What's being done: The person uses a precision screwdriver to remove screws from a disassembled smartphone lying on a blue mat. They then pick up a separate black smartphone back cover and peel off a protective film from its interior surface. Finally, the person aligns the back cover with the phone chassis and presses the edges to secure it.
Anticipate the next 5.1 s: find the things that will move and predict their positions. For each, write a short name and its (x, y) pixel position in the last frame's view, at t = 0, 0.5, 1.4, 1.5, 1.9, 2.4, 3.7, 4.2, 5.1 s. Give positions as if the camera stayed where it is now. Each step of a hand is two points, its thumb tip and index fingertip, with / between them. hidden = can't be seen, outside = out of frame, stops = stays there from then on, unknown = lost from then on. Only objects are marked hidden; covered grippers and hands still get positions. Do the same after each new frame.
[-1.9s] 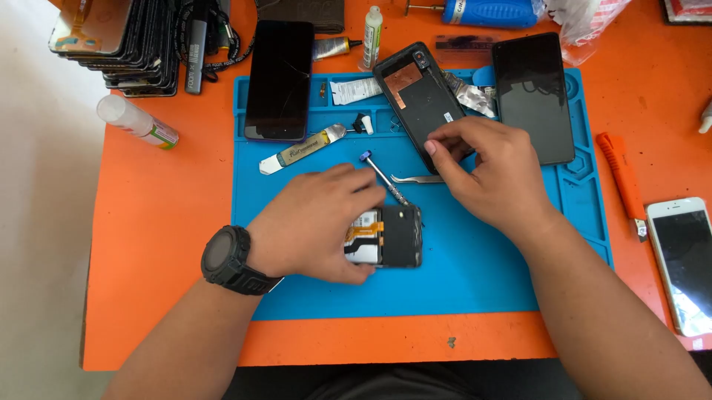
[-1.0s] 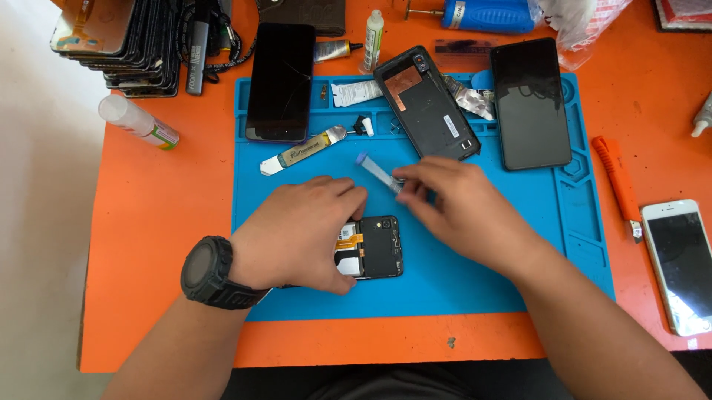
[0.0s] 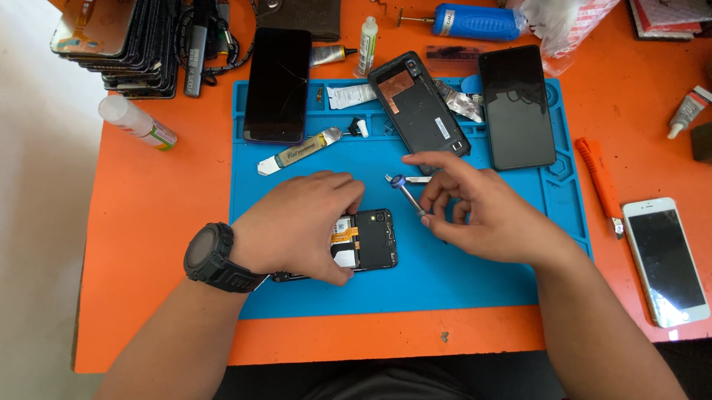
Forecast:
opened smartphone with exposed battery: (334, 244) (336, 244) (345, 238) stops
silver precision screwdriver with blue cap: (419, 208) (429, 199) (473, 144) (473, 145) (436, 157) (438, 159) (468, 157) (468, 165) (408, 191)
left hand: (351, 286)/(351, 220) (352, 283)/(350, 221) (363, 279)/(366, 217) (368, 280)/(371, 217) (411, 234)/(400, 205) (400, 201)/(392, 181) (387, 180)/(398, 181) (384, 179)/(398, 180) (380, 286)/(369, 212)
right hand: (428, 222)/(401, 162) (431, 211)/(408, 156) (472, 147)/(485, 86) (474, 149)/(484, 88) (437, 167)/(458, 107) (435, 170)/(477, 122) (457, 166)/(526, 142) (452, 175)/(531, 163) (401, 209)/(432, 173)

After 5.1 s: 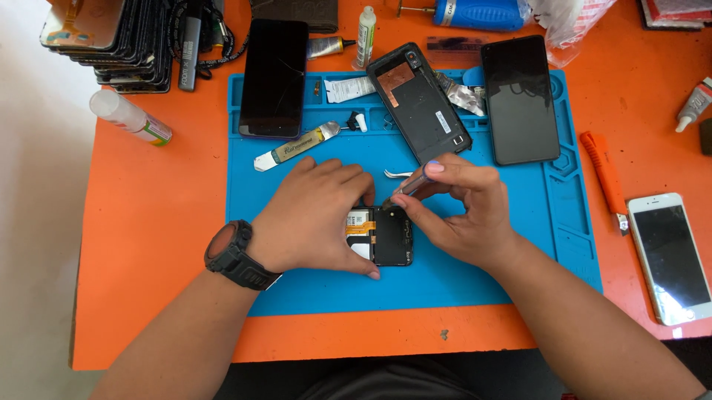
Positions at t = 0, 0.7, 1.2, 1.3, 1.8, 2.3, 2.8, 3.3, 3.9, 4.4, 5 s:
silver precision screwdriver with blue cap: (406, 188) (390, 192) (394, 189) (396, 186) (395, 189) (391, 190) (390, 196) (423, 165) (424, 163) (445, 156) (458, 158)
left hand: (379, 284)/(368, 208) (379, 283)/(368, 208) (379, 282)/(368, 208) (379, 282)/(367, 210) (380, 281)/(366, 210) (380, 281)/(370, 204) (381, 281)/(367, 209) (398, 216)/(380, 193) (391, 196)/(390, 192) (387, 177)/(389, 181) (382, 175)/(389, 178)
right hand: (400, 205)/(431, 169) (396, 205)/(401, 182) (390, 207)/(406, 171) (402, 197)/(411, 167) (388, 208)/(407, 172) (383, 208)/(401, 169) (382, 215)/(395, 182) (408, 174)/(457, 126) (411, 174)/(458, 127) (431, 167)/(497, 132) (447, 161)/(519, 146)

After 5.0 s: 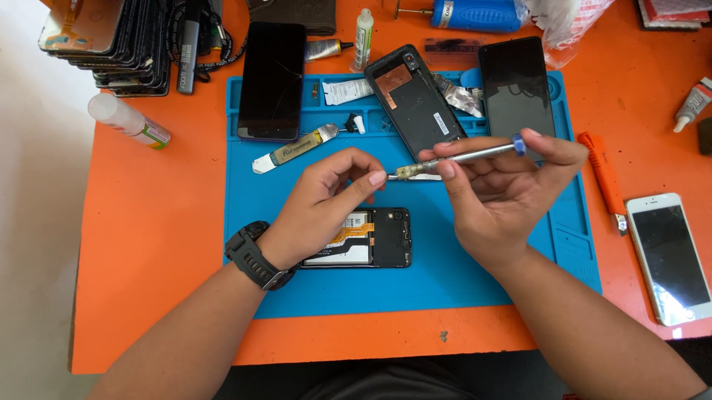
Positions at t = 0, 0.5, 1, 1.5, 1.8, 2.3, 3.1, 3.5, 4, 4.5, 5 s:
silver precision screwdriver with blue cap: (456, 160) (461, 168) (411, 202) (398, 210) (391, 216) (387, 216) (382, 221) (384, 219) (383, 219) (414, 178) (425, 167)
left hand: (380, 176)/(387, 179) (383, 182)/(389, 181) (383, 282)/(378, 211) (383, 281)/(376, 213) (385, 281)/(374, 215) (384, 281)/(375, 213) (384, 281)/(367, 217) (383, 282)/(368, 217) (384, 280)/(369, 219) (393, 256)/(377, 203) (391, 205)/(386, 195)
right hand: (445, 163)/(516, 148) (445, 166)/(528, 157) (400, 216)/(445, 180) (387, 225)/(414, 189) (382, 233)/(402, 201) (384, 230)/(393, 197) (379, 236)/(382, 209) (374, 236)/(388, 204) (381, 243)/(387, 204) (397, 201)/(443, 142) (403, 186)/(459, 135)

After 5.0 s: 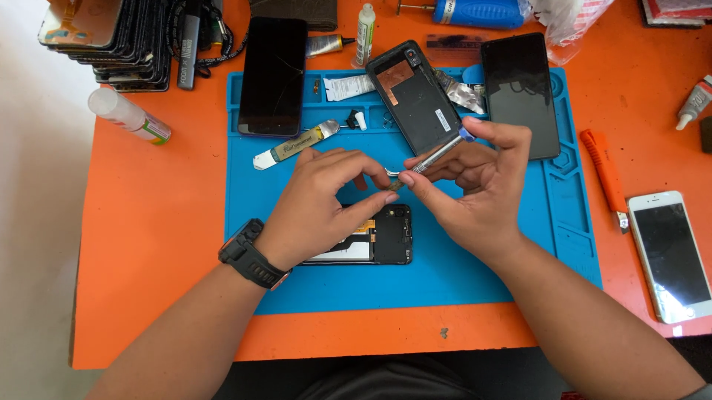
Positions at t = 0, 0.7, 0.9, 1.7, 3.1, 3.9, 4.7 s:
silver precision screwdriver with blue cap: (427, 162) (456, 155) (456, 156) (463, 159) (384, 248) (376, 247) (375, 243)
left hand: (393, 200)/(388, 191) (385, 178)/(388, 172) (386, 180)/(390, 175) (387, 183)/(391, 179) (363, 277)/(379, 212) (361, 277)/(376, 216) (363, 274)/(375, 217)
right hand: (405, 181)/(462, 130) (433, 165)/(512, 135) (435, 166)/(511, 137) (442, 167)/(522, 146) (377, 274)/(390, 238) (369, 263)/(369, 238) (363, 258)/(372, 225)

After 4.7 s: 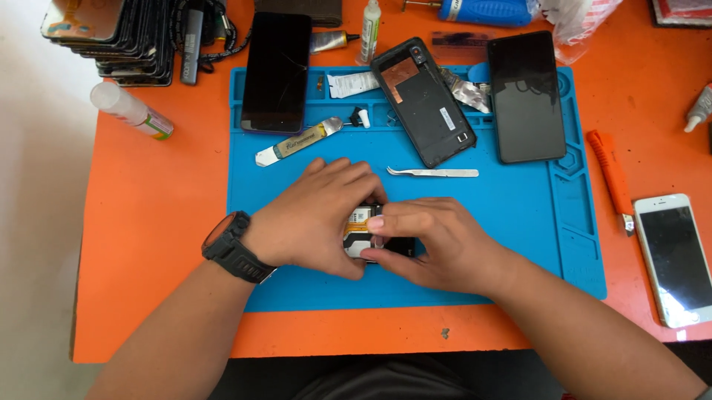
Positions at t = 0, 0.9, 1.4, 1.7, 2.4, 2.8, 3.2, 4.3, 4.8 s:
opened smartphone with exposed battery: (349, 233) (350, 234) (348, 235) (351, 236) (346, 237) (344, 228) (352, 193) (341, 232) (332, 234)
silver precision screwdriver with blue cap: (377, 241) (380, 245) (380, 251) (385, 240) (416, 187) (457, 143) (482, 120) (400, 229) (400, 229)
left hand: (364, 273)/(378, 215) (367, 275)/(379, 213) (367, 275)/(379, 212) (367, 277)/(380, 211) (368, 277)/(378, 204) (366, 269)/(380, 193) (389, 202)/(366, 131) (365, 249)/(396, 184) (357, 251)/(387, 193)
right hand: (365, 257)/(374, 223) (374, 264)/(379, 233) (378, 271)/(384, 241) (380, 264)/(385, 220) (409, 201)/(424, 136) (450, 153)/(483, 87) (480, 124)/(473, 102) (463, 126)/(479, 100) (464, 129)/(462, 122)

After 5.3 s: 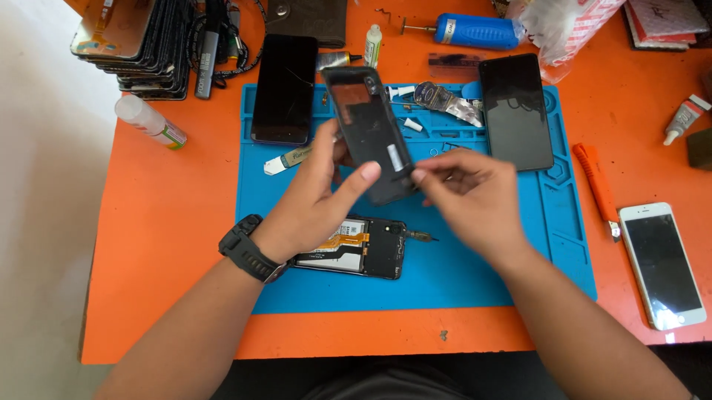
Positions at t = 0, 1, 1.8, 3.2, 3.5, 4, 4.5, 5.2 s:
black phone back cover with copper patch: (370, 136) (370, 161) (375, 171) (365, 168) (367, 168) (367, 167) (367, 166) (371, 172)
left hand: (374, 167)/(366, 119) (349, 149)/(360, 133) (360, 165)/(371, 151) (345, 155)/(357, 141) (346, 158)/(358, 143) (347, 157)/(359, 143) (349, 158)/(360, 140) (351, 162)/(366, 147)
right hand: (414, 174)/(415, 166) (421, 181)/(414, 163) (406, 195)/(395, 198) (413, 187)/(405, 184) (415, 183)/(407, 184) (413, 187)/(406, 189) (415, 187)/(409, 189) (417, 196)/(410, 195)

